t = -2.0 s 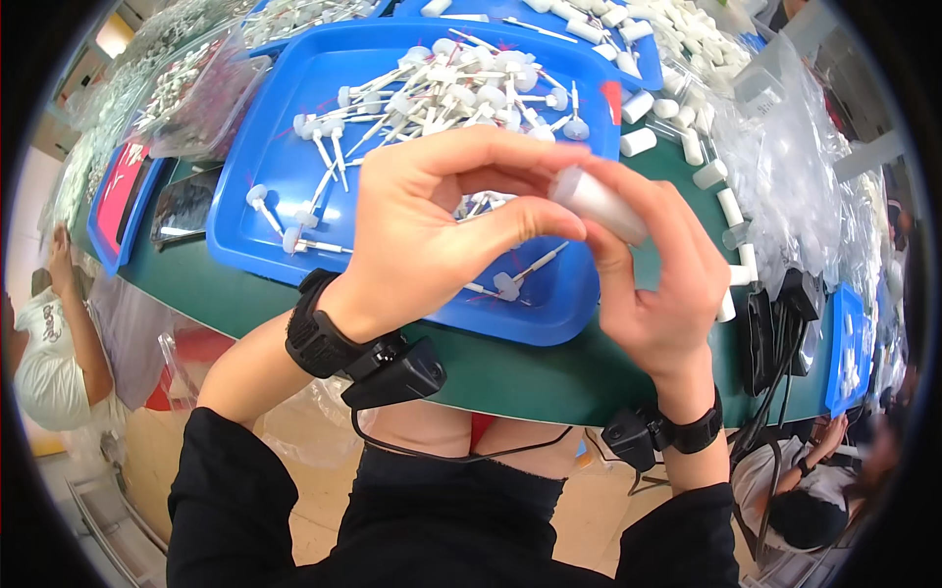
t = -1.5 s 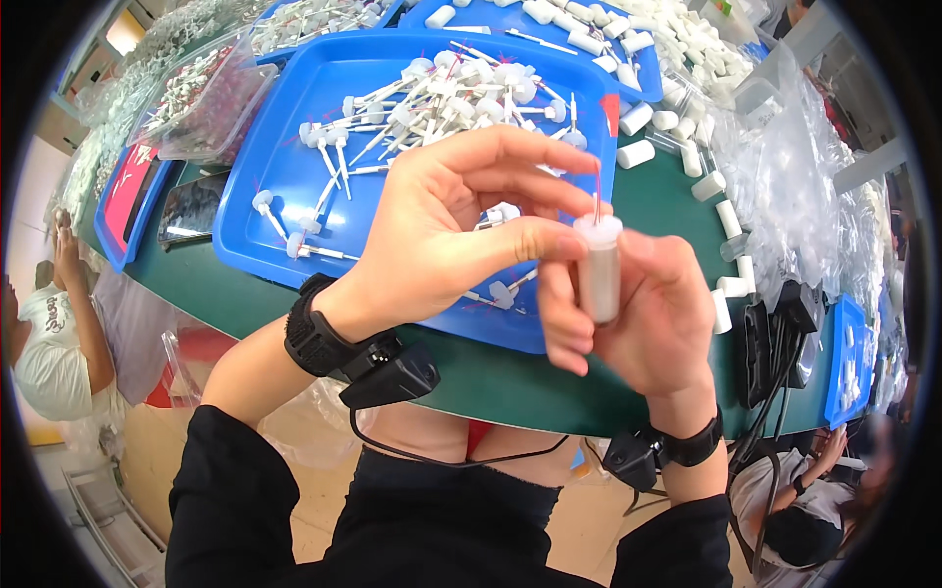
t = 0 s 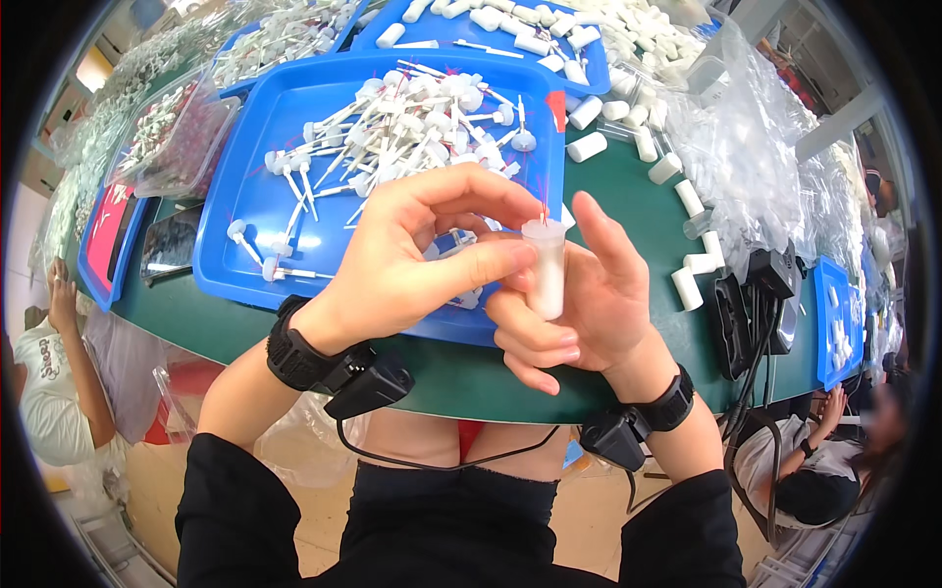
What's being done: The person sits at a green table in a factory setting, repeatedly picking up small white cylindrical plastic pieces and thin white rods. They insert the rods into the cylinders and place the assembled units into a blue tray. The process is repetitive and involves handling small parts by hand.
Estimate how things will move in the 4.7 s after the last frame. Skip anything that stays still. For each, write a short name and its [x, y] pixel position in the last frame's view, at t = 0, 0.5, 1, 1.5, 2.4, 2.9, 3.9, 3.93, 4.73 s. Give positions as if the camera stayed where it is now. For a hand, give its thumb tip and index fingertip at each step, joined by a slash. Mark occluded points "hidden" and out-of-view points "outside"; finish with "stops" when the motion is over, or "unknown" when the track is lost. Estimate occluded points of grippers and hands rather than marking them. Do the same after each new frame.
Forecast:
assembled white cartridge with cap and wires: [545, 269] [549, 260] [557, 271] [559, 284] [548, 382] [303, 408] hidden hidden hidden
thin white rod with translucent cap: hidden hidden hidden hidden hidden hidden [486, 234] [490, 231] [523, 170]
left hand: [518, 257]/[533, 212] [507, 259]/[511, 216] [517, 271]/[528, 219] [518, 279]/[519, 243] [496, 416]/[455, 370] [289, 418]/[275, 399] [307, 516]/[315, 489] [297, 520]/[306, 488] [504, 194]/[529, 160]
right hand: [584, 176]/[537, 288] [566, 177]/[530, 274] [567, 188]/[552, 287] [555, 211]/[548, 297] [577, 434]/[639, 382] [447, 462]/[448, 433] [516, 232]/[520, 211] [513, 235]/[518, 213] [548, 169]/[526, 180]

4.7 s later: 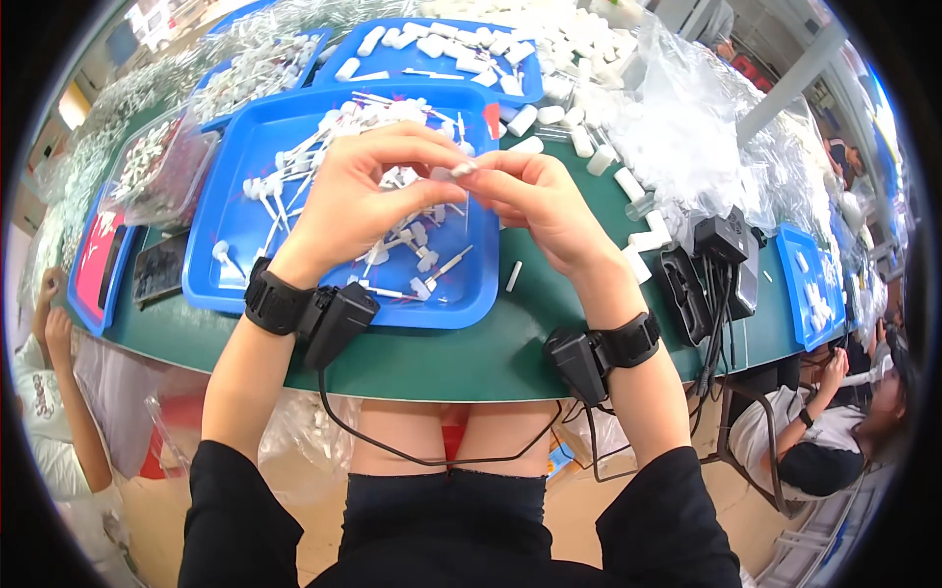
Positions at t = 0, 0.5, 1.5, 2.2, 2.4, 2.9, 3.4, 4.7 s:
thin white rod with translucent cap: [458, 172] [457, 152] [421, 141] [436, 158] [430, 152] [433, 164] [412, 153] [420, 153]
white cylinder: hidden [606, 145] [513, 145] [496, 164] [493, 153] [468, 169] [444, 151] [452, 154]
clear plastic sleeve: hidden hidden hidden hidden hidden hidden [613, 143] [501, 154]
left hand: [444, 194]/[462, 162] [431, 179]/[439, 151] [415, 166]/[405, 133] [423, 174]/[428, 135] [420, 169]/[421, 128] [435, 182]/[435, 146] [425, 164]/[427, 123] [414, 166]/[426, 144]
right hand: [478, 168]/[464, 181] [593, 145]/[608, 131] [525, 150]/[514, 131] [520, 154]/[497, 166] [525, 147]/[506, 136] [477, 189]/[466, 157] [603, 146]/[609, 127] [487, 179]/[485, 147]

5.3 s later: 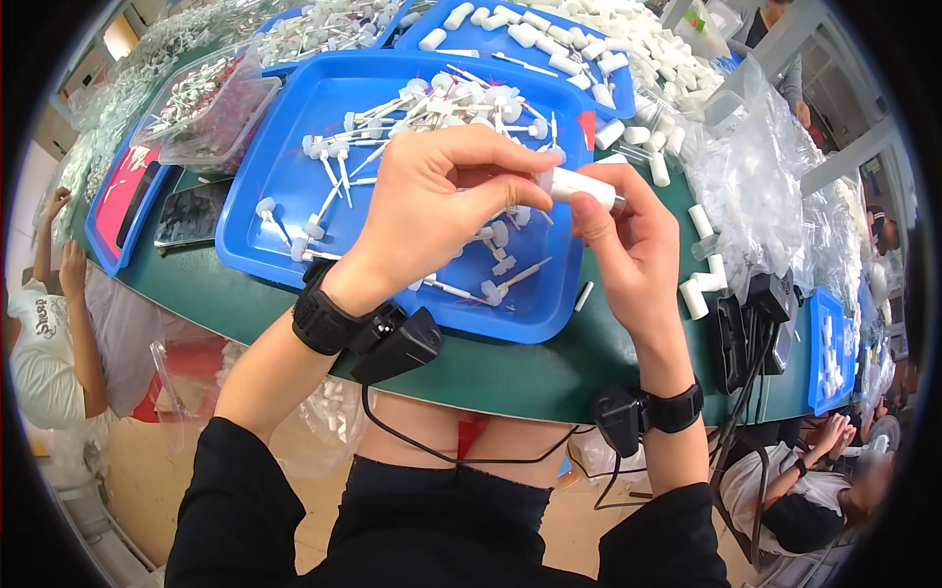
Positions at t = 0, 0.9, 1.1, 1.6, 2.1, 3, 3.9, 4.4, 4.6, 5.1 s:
thin white rod with translucent cap: [548, 181] [543, 179] [547, 170] [548, 174] [552, 187] [611, 197] [630, 216] [628, 228] [609, 207] [545, 223]
white cylinder: [583, 188] [581, 194] [586, 194] [588, 195] [590, 207] [611, 220] [623, 229] [618, 239] [601, 232] [560, 269]
clear plastic sleeve: [615, 201] [589, 199] [588, 196] [589, 197] [593, 209] [611, 221] [623, 229] [618, 239] [601, 234] [560, 270]
left hand: [521, 189]/[544, 163] [516, 186]/[550, 162] [530, 180]/[555, 143] [539, 192]/[546, 154] [532, 206]/[553, 170] [504, 122]/[531, 118] [508, 123]/[531, 142] [496, 120]/[526, 142] [501, 135]/[525, 146] [535, 251]/[550, 189]
right hand: [572, 204]/[572, 189] [573, 203]/[586, 170] [577, 202]/[597, 165] [570, 208]/[589, 171] [567, 214]/[589, 181] [631, 172]/[608, 247] [640, 174]/[635, 255] [630, 181]/[626, 260] [626, 171]/[605, 246] [579, 225]/[524, 254]

